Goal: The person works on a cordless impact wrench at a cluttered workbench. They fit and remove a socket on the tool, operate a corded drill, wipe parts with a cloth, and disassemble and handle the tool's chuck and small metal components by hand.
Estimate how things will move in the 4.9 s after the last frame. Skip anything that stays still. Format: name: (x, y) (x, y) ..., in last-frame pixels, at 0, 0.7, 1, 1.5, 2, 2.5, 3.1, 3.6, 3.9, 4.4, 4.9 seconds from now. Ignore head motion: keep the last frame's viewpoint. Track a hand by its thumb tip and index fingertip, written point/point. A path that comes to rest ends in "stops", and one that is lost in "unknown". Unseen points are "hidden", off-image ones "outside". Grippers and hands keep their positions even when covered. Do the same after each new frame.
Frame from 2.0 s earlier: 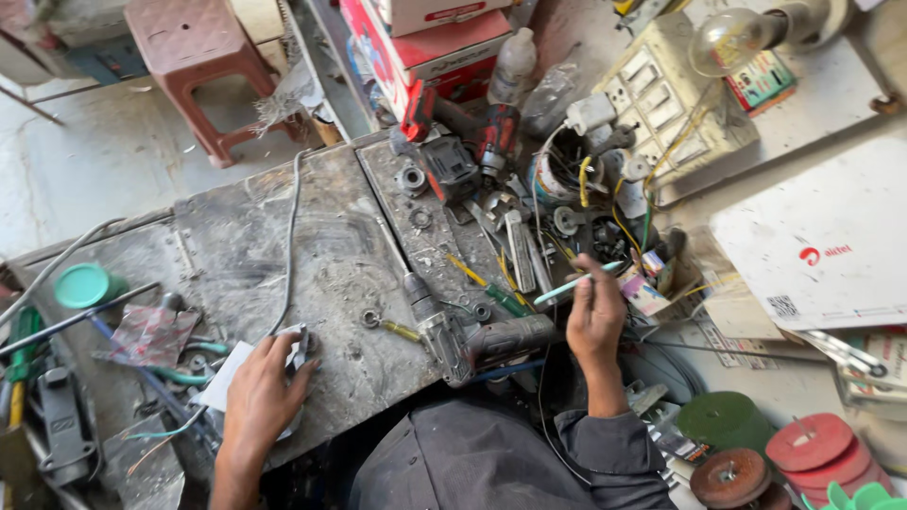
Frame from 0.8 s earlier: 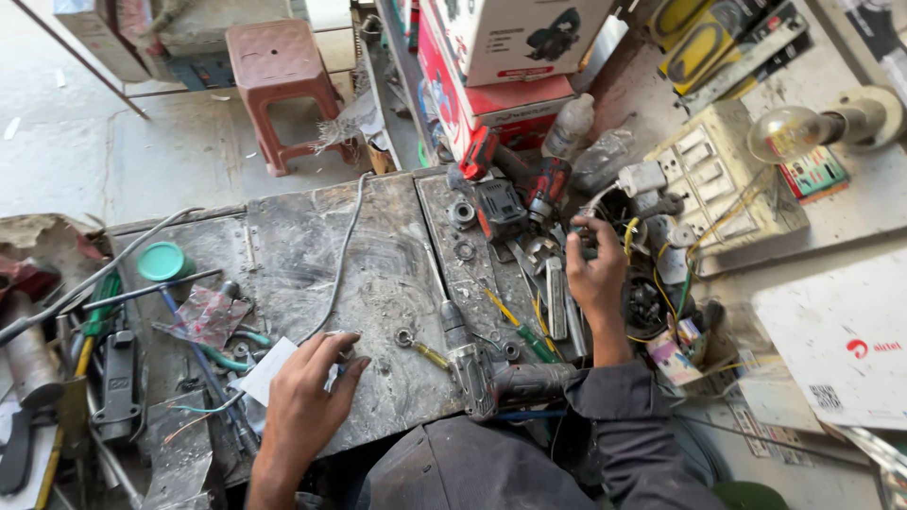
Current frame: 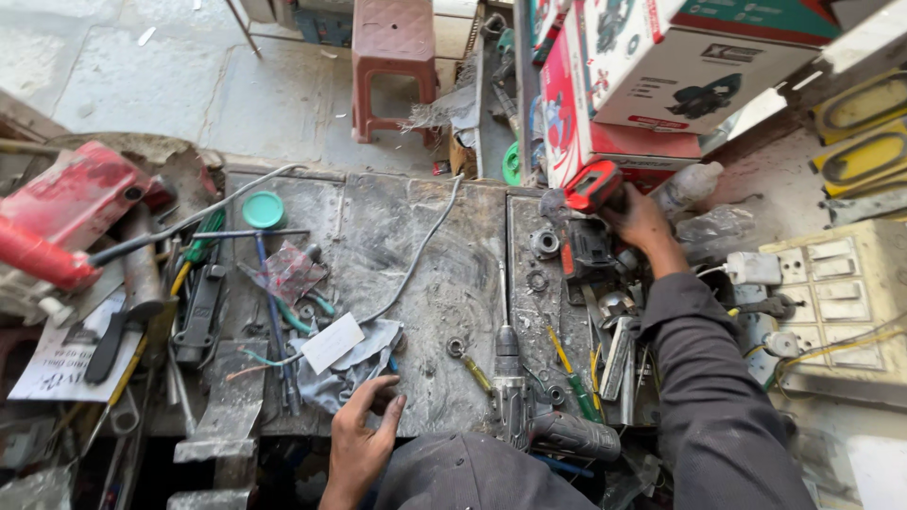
red and grey cordless impact wrench: (618, 210) (463, 313) (417, 334) (434, 342) (437, 333) (416, 355) (441, 379) (446, 398) (449, 377) (449, 400) (447, 392)
left hand: (400, 400)/(393, 382) (429, 336)/(441, 307) (435, 349)/(453, 334) (453, 361)/(469, 332) (462, 361)/(470, 325) (452, 385)/(457, 367) (481, 420)/(487, 397) (460, 418)/(455, 385) (470, 420)/(471, 382) (451, 434)/(468, 394) (463, 422)/(468, 385)
right hand: (584, 202)/(609, 173) (468, 357)/(453, 360) (439, 395)/(419, 391) (474, 418)/(438, 403) (504, 407)/(488, 392) (512, 345)/(515, 313) (517, 362)/(514, 349) (513, 367)/(506, 380) (513, 377)/(519, 356) (517, 372)/(514, 409) (511, 392)/(513, 366)

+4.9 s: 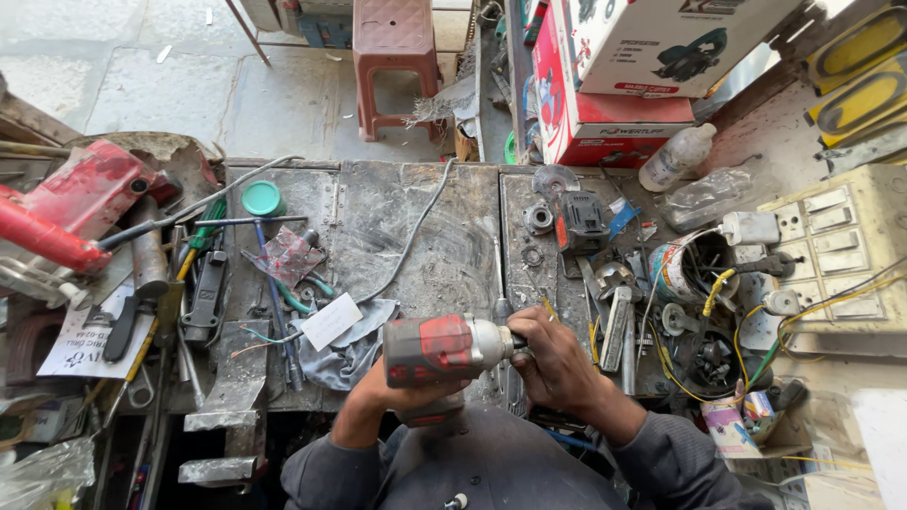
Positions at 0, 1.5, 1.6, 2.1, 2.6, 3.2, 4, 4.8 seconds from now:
red and grey cordless impact wrench: (442, 351) (438, 354) (440, 354) (370, 328) (428, 350) (346, 321) (322, 314) (330, 319)
black and red battery pack: (580, 221) (580, 221) (580, 221) (580, 215) (578, 215) (587, 220) (495, 326) (495, 335)
left hand: (465, 386)/(469, 350) (449, 387)/(460, 353) (448, 388)/(459, 351) (427, 337)/(425, 321) (444, 355)/(430, 325) (394, 315)/(391, 303) (348, 304)/(355, 287) (367, 309)/(375, 292)
right hand: (510, 354)/(512, 330) (511, 326)/(509, 357) (506, 327)/(515, 364) (553, 217)/(615, 186) (540, 232)/(605, 185) (570, 230)/(625, 196) (516, 295)/(504, 274) (503, 297)/(493, 266)

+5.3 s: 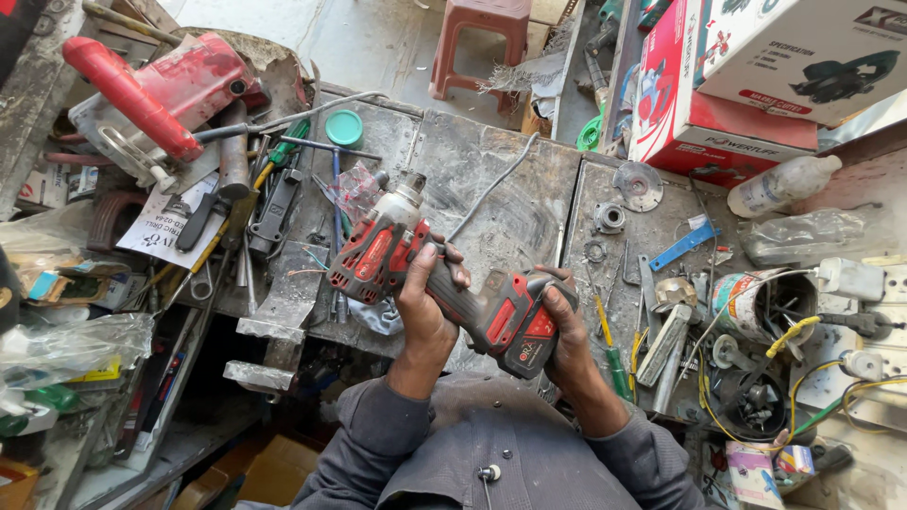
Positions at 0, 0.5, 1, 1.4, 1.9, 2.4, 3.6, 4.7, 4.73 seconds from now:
red and grey cordless impact wrench: (391, 255) (410, 255) (419, 271) (423, 278) (429, 279) (429, 280) (440, 313) (469, 357) (469, 356)
black and red battery pack: (533, 333) (539, 333) (547, 342) (545, 343) (549, 342) (547, 342) (512, 339) hidden hidden
left hand: (429, 251)/(437, 241) (443, 257)/(452, 247) (465, 279)/(465, 271) (470, 291)/(472, 279) (478, 295)/(478, 282) (479, 294)/(479, 281) (492, 330)/(484, 305) (489, 361)/(490, 340) (489, 358)/(491, 339)
right hand: (551, 291)/(540, 272) (562, 298)/(549, 277) (572, 316)/(556, 281) (574, 325)/(558, 285) (578, 327)/(561, 287) (579, 326)/(561, 287) (579, 291)/(564, 274) (564, 326)/(531, 303) (564, 325)/(531, 303)

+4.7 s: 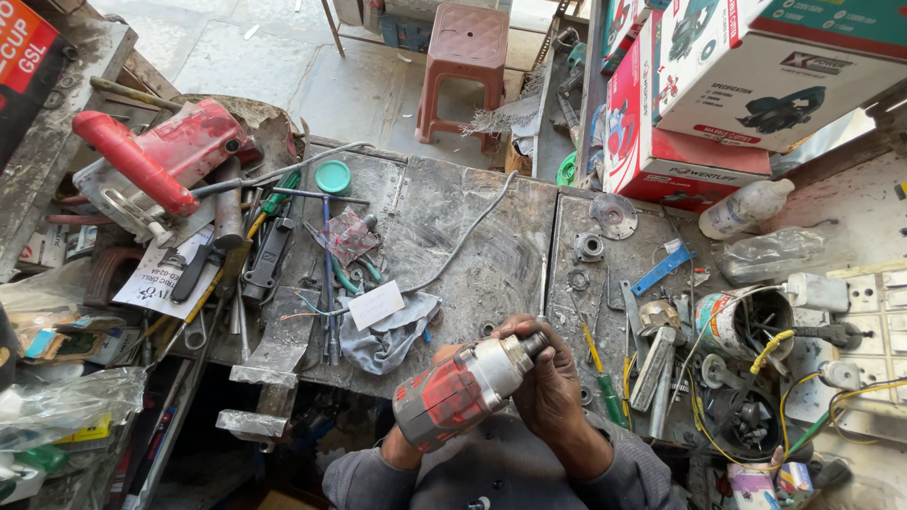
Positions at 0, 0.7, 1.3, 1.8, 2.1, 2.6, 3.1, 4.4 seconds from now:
red and grey cordless impact wrench: (462, 390) (458, 393) (452, 387) (467, 402) (475, 396) (473, 399) (476, 396) (463, 366)
left hand: (483, 392)/(484, 372) (488, 400)/(482, 368) (481, 392)/(470, 378) (501, 419)/(493, 393) (504, 411)/(500, 385) (502, 410)/(499, 383) (502, 412)/(498, 383) (502, 365)/(501, 344)
right hand: (550, 352)/(518, 332) (546, 363)/(518, 339) (586, 341)/(525, 300) (635, 351)/(496, 299) (639, 354)/(502, 302) (638, 359)/(500, 305) (630, 353)/(499, 305) (501, 395)/(507, 323)

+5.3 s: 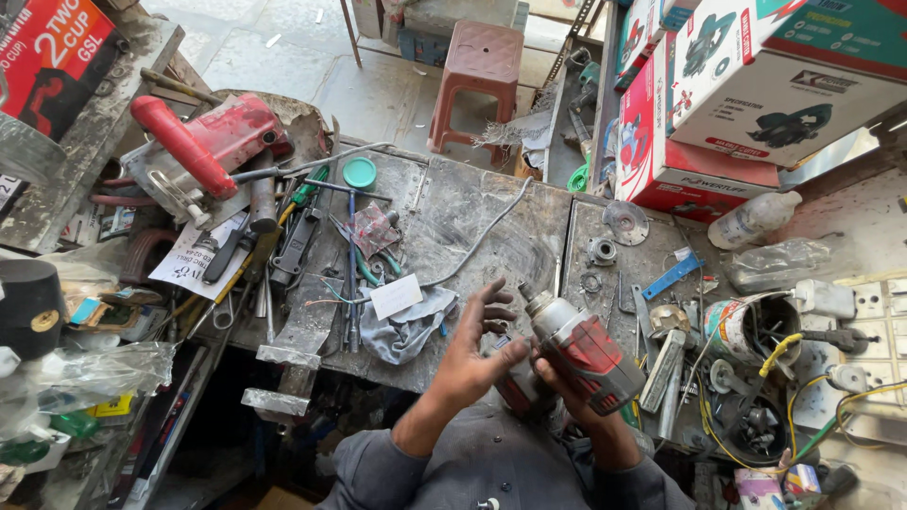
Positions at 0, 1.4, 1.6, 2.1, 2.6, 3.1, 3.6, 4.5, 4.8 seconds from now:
red and grey cordless impact wrench: (581, 354) (575, 452) (579, 453) (585, 437) (579, 444) (575, 463) (577, 436) (567, 431) (568, 427)
black and red battery pack: (522, 392) (498, 464) (501, 463) (481, 456) (475, 465) (472, 471) (480, 459) stops
left hand: (526, 349)/(504, 281) (503, 425)/(534, 395) (506, 427)/(537, 396) (519, 317)/(578, 389) (550, 338)/(588, 405) (535, 343)/(575, 423) (514, 302)/(581, 391) (515, 314)/(573, 392) (516, 316)/(570, 391)
right hand: (540, 364)/(542, 339) (553, 449)/(527, 415) (555, 454)/(529, 422) (546, 468)/(535, 388) (530, 473)/(526, 448) (529, 483)/(524, 430) (534, 463)/(526, 426) (530, 455)/(522, 403) (522, 455)/(516, 402)

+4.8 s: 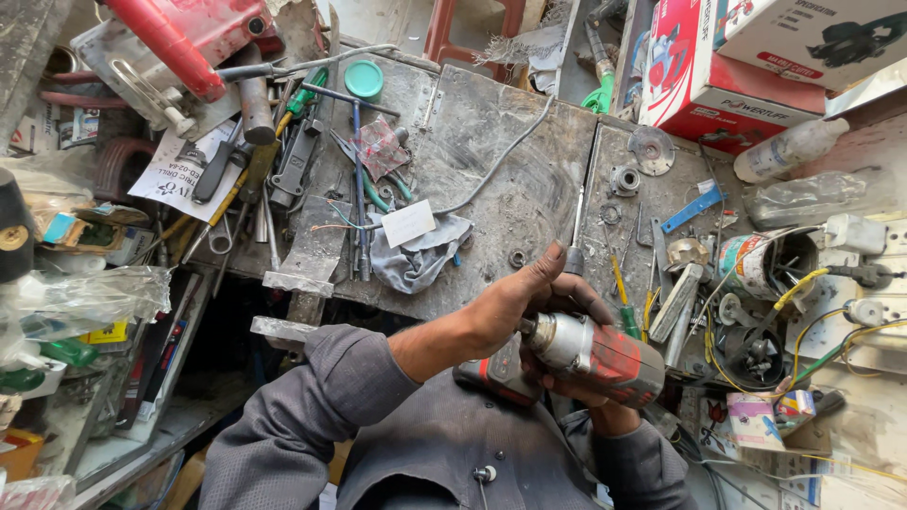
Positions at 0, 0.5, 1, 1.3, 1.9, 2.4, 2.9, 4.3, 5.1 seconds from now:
red and grey cordless impact wrench: (595, 357) (594, 358) (593, 358) (598, 347) (598, 348) (574, 322) (534, 256) (504, 229) (503, 231)
black and red battery pack: (495, 380) (493, 380) (494, 381) (503, 378) (508, 381) (495, 375) (467, 321) (437, 313) (435, 312)
grey drill with long bit: (574, 264) (574, 264) (574, 264) (574, 264) (574, 264) (574, 264) (574, 264) (582, 325) (648, 342)
left hand: (554, 244)/(603, 323) (547, 242)/(601, 324) (537, 239)/(603, 319) (503, 259)/(578, 295) (512, 280)/(577, 309) (560, 369)/(584, 283) (544, 289)/(539, 223) (523, 253)/(512, 191) (503, 259)/(496, 208)
right hand: (542, 382)/(534, 332) (550, 381)/(545, 320) (548, 382)/(534, 348) (551, 374)/(535, 329) (554, 380)/(540, 347) (546, 356)/(534, 304) (511, 320)/(519, 270) (564, 367)/(603, 313) (619, 362)/(616, 338)

